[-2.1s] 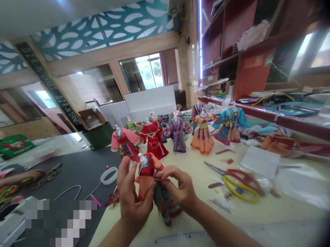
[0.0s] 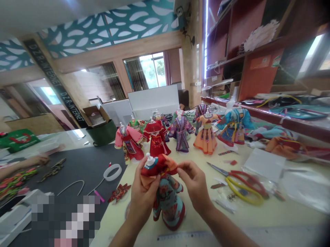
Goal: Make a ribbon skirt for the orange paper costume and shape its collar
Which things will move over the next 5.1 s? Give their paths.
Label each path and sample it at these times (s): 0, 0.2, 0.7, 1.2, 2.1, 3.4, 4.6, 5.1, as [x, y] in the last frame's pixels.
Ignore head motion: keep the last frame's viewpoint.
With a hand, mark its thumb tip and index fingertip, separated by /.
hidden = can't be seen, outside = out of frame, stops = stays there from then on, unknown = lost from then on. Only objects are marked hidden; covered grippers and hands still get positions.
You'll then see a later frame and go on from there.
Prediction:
left hand: [157, 172]/[143, 158] [158, 172]/[144, 157] [160, 175]/[148, 158] [150, 181]/[150, 174] [144, 190]/[144, 179] [138, 194]/[138, 185] [154, 156]/[160, 153] [160, 155]/[163, 156]
right hand: [177, 169]/[177, 169] [173, 181]/[167, 174] [177, 179]/[171, 171] [179, 169]/[177, 159] [179, 174]/[177, 167] [182, 168]/[178, 165] [191, 196]/[189, 191] [191, 197]/[189, 193]

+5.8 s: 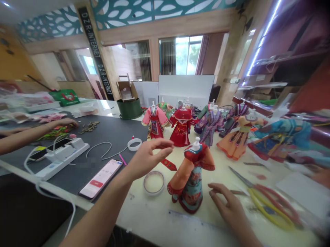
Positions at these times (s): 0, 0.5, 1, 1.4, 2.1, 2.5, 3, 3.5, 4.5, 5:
orange and teal paper costume on mini mannequin: [191, 177] [191, 177] [191, 177] [194, 176] [202, 161] [202, 158] [204, 157] [203, 157] [205, 157] [206, 157]
left hand: [173, 150]/[175, 148] [159, 192]/[160, 195] [189, 139]/[195, 134] [209, 141]/[212, 147] [225, 131]/[218, 136] [216, 131]/[213, 127] [189, 156]/[189, 154] [195, 153]/[196, 152] [194, 152]/[192, 154] [203, 154]/[200, 146]
right hand: [212, 191]/[209, 186] [215, 189]/[212, 186] [209, 201]/[206, 188] [215, 199]/[213, 190] [219, 155]/[222, 144] [215, 148]/[217, 139] [221, 164]/[217, 154] [211, 158]/[211, 157] [221, 163]/[215, 168] [218, 158]/[216, 164]

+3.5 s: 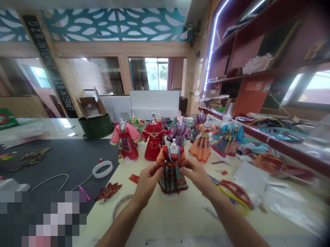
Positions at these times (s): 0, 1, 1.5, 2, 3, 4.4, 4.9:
left hand: [165, 167]/[167, 165] [164, 166]/[162, 168] [172, 167]/[169, 158] [174, 165]/[173, 160] [168, 185]/[168, 183] [175, 156]/[172, 140] [173, 155]/[172, 144]
right hand: [179, 168]/[180, 167] [186, 172]/[183, 178] [183, 168]/[183, 173] [184, 168]/[184, 175] [181, 187]/[179, 186] [179, 160]/[179, 161] [178, 156]/[178, 160]

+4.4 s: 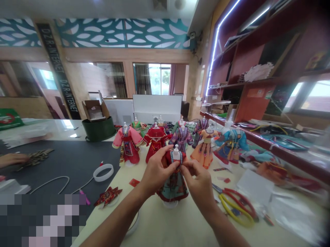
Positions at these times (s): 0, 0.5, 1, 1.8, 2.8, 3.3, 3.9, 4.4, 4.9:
orange and teal paper costume on mini mannequin: [174, 177] [172, 177] [170, 179] [169, 181] [167, 181] [168, 180] [170, 179] stops
left hand: [178, 161]/[175, 146] [176, 161]/[175, 150] [176, 161]/[176, 151] [177, 161]/[176, 152] [175, 161]/[174, 150] [173, 161]/[174, 150] [174, 161]/[174, 149] [169, 159]/[170, 151] [169, 155]/[171, 151]
right hand: [182, 166]/[182, 168] [181, 163]/[181, 166] [183, 159]/[182, 163] [185, 159]/[185, 164] [183, 155]/[181, 153] [178, 157]/[176, 151] [180, 158]/[177, 152] [182, 159]/[179, 153] [185, 155]/[182, 154]

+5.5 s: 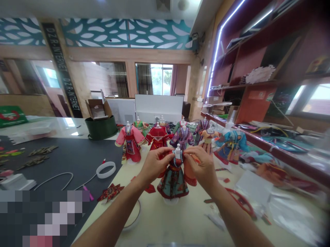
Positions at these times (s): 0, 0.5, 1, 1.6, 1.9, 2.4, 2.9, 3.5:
orange and teal paper costume on mini mannequin: [175, 176] [174, 173] [175, 173] [176, 173] [176, 173] [175, 173] [175, 173] [177, 162]
left hand: [175, 154]/[176, 151] [169, 162]/[168, 153] [157, 164]/[159, 170] [152, 163]/[147, 156] [151, 163]/[146, 157] [163, 150]/[162, 145] [182, 147]/[182, 147] [182, 139]/[182, 140]
right hand: [186, 154]/[184, 155] [186, 161]/[186, 154] [196, 174]/[190, 178] [205, 169]/[204, 166] [206, 168]/[205, 165] [205, 182]/[207, 180] [205, 188]/[205, 185] [202, 189]/[202, 186]

